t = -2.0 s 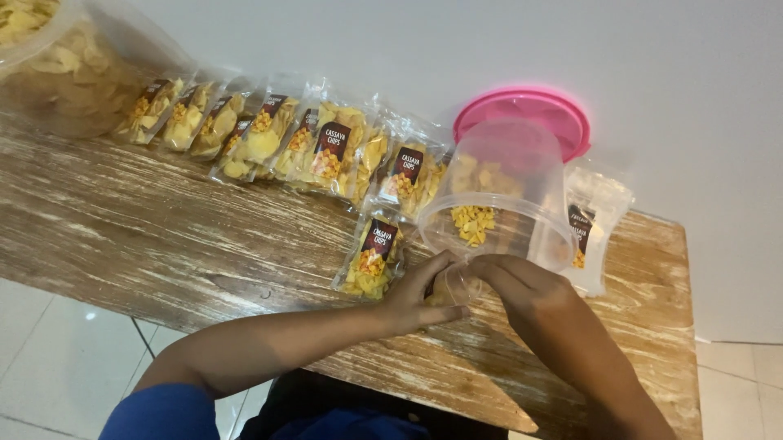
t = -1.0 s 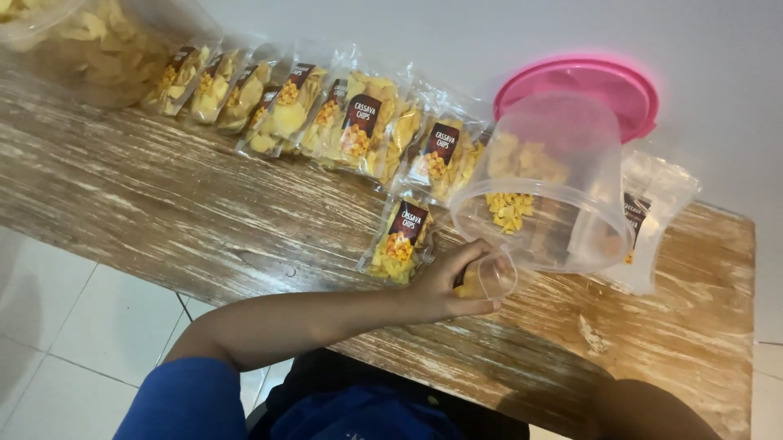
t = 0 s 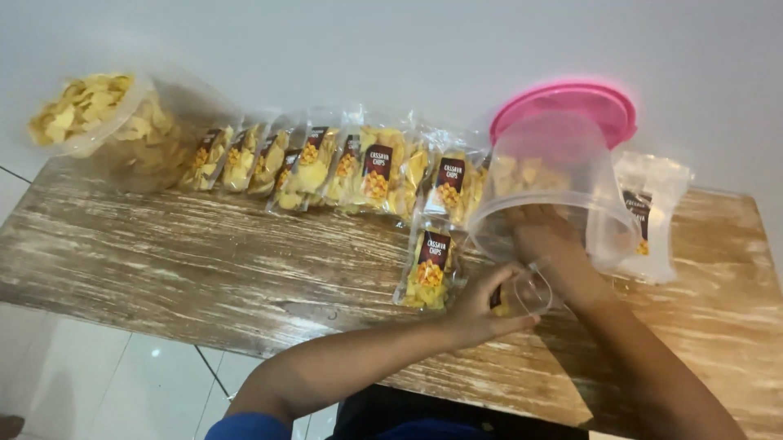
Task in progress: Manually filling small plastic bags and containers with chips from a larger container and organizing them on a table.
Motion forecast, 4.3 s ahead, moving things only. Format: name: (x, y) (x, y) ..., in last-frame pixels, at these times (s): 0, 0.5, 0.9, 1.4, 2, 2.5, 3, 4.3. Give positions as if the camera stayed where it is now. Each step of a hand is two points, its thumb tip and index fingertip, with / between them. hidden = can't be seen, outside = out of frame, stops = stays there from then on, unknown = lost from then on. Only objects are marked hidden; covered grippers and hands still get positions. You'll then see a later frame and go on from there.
small clear plastic chip pouch: (519, 295) (520, 294) (512, 283) stops
left hand: (541, 325)/(531, 288) (539, 321)/(531, 290) (534, 313)/(527, 279) (534, 313)/(527, 281) (535, 309)/(521, 262) (527, 303)/(518, 278) (530, 307)/(522, 279) (533, 309)/(525, 277)
right hand: (516, 232)/(513, 224) (504, 202)/(517, 183) (513, 201)/(527, 175) (503, 194)/(527, 170) (536, 173)/(536, 176) (537, 187)/(533, 185) (536, 221)/(532, 217) (540, 264)/(529, 263)

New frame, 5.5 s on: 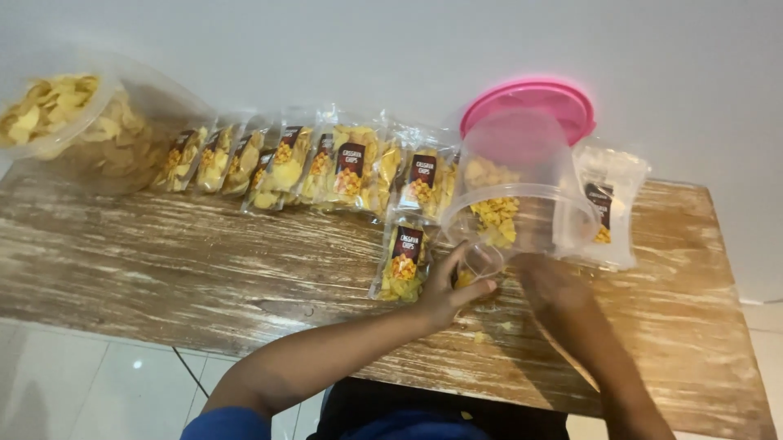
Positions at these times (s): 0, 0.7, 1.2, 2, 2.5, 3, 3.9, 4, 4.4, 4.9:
small clear plastic chip pouch: (477, 268) (477, 269) (480, 272) (485, 282) stops
left hand: (495, 285)/(486, 247) (497, 286)/(488, 246) (496, 288)/(476, 243) (495, 304)/(487, 268) (499, 294)/(488, 249) (499, 296)/(489, 249) (503, 299)/(489, 249) (502, 297)/(492, 252) (502, 298)/(494, 251) (502, 297)/(498, 256)
right hand: (528, 290)/(512, 264) (488, 359)/(471, 328) (484, 340)/(477, 331) (510, 272)/(512, 270) (519, 360)/(484, 335) (509, 346)/(490, 335) (532, 291)/(534, 285) (539, 308)/(537, 300) (507, 346)/(506, 334) (535, 323)/(516, 306)

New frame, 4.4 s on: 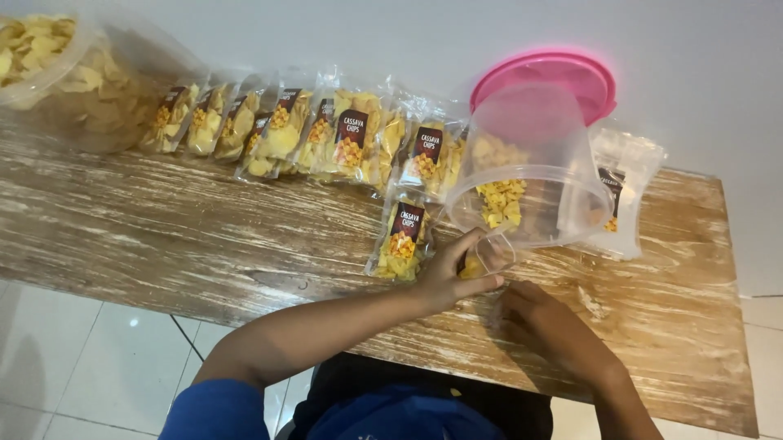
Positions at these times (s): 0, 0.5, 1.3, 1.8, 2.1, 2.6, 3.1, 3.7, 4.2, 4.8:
left hand: (503, 281)/(498, 232) (503, 280)/(502, 237) (502, 280)/(502, 240) (495, 280)/(489, 252) (502, 280)/(494, 254) (504, 282)/(499, 254) (505, 281)/(499, 255) (503, 275)/(481, 223) (506, 278)/(490, 228) (508, 282)/(502, 252)
right hand: (502, 328)/(502, 316) (532, 306)/(514, 289) (530, 304)/(511, 285) (518, 201)/(523, 200) (484, 187)/(496, 188) (499, 181)/(509, 157) (499, 168)/(508, 155) (523, 211)/(535, 202) (528, 237)/(510, 225) (512, 249)/(500, 245)

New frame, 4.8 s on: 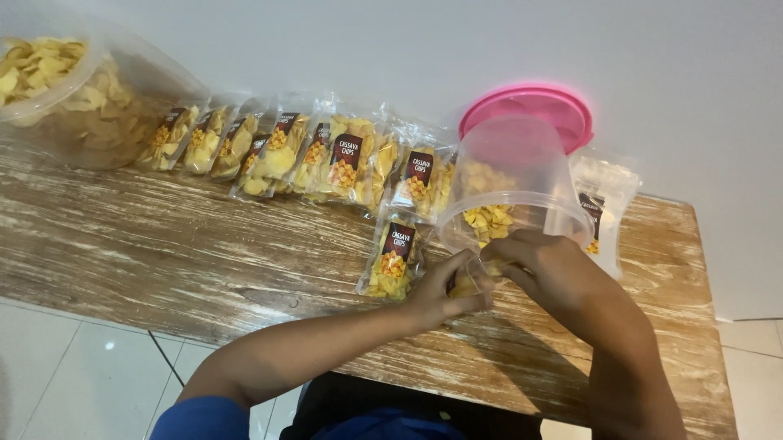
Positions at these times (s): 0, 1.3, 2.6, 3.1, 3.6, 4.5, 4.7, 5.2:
small clear plastic chip pouch: (470, 280) (480, 311) (466, 276) (465, 271) (470, 272) stops
left hand: (494, 302)/(488, 273) (495, 343)/(493, 303) (487, 295)/(482, 266) (484, 286)/(475, 260) (489, 293)/(476, 274) (493, 295)/(476, 278) stops
right hand: (498, 270)/(486, 267) (509, 253)/(498, 227) (494, 213)/(497, 211) (513, 224)/(500, 220) (511, 248)/(488, 245) (510, 254)/(487, 252) (502, 256)/(481, 254) (493, 260)/(477, 253)

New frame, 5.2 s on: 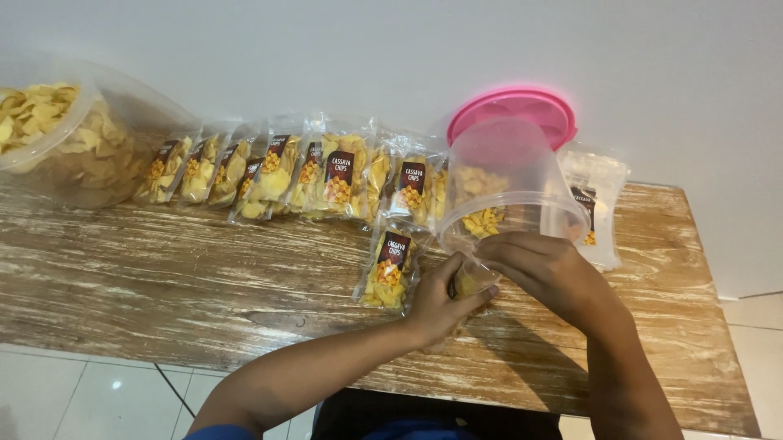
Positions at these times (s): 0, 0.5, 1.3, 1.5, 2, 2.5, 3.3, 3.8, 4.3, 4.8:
small clear plastic chip pouch: (471, 280) (471, 280) (474, 279) (475, 279) (473, 280) (462, 280) (489, 322) (470, 284) (466, 287) (477, 283)
left hand: (494, 296)/(476, 282) (495, 296)/(478, 281) (495, 300)/(481, 282) (497, 297)/(482, 280) (495, 298)/(480, 280) (484, 285)/(474, 277) (506, 334)/(492, 308) (496, 307)/(479, 279) (490, 299)/(471, 272) (498, 306)/(481, 277)
right hand: (492, 261)/(476, 256) (493, 262)/(479, 256) (505, 255)/(479, 240) (507, 252)/(479, 239) (511, 251)/(479, 245) (511, 239)/(498, 236) (483, 236)/(478, 223) (486, 232)/(483, 223) (486, 229)/(484, 224) (524, 249)/(514, 239)

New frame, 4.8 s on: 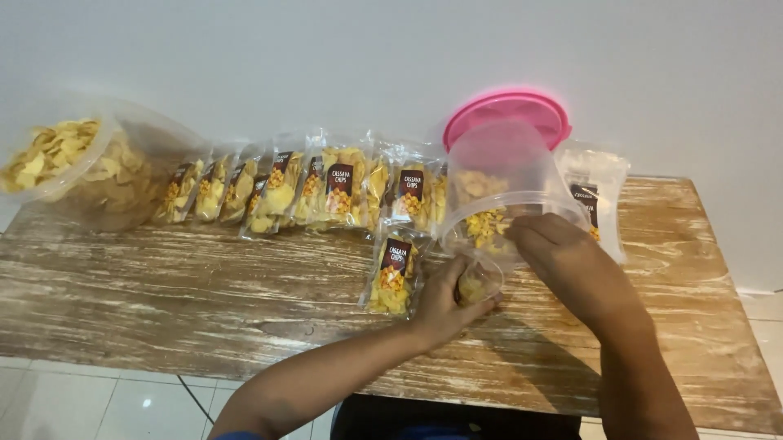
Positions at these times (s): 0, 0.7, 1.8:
right hand: (520, 248)/(510, 239) (499, 258)/(482, 254) (501, 270)/(488, 272)

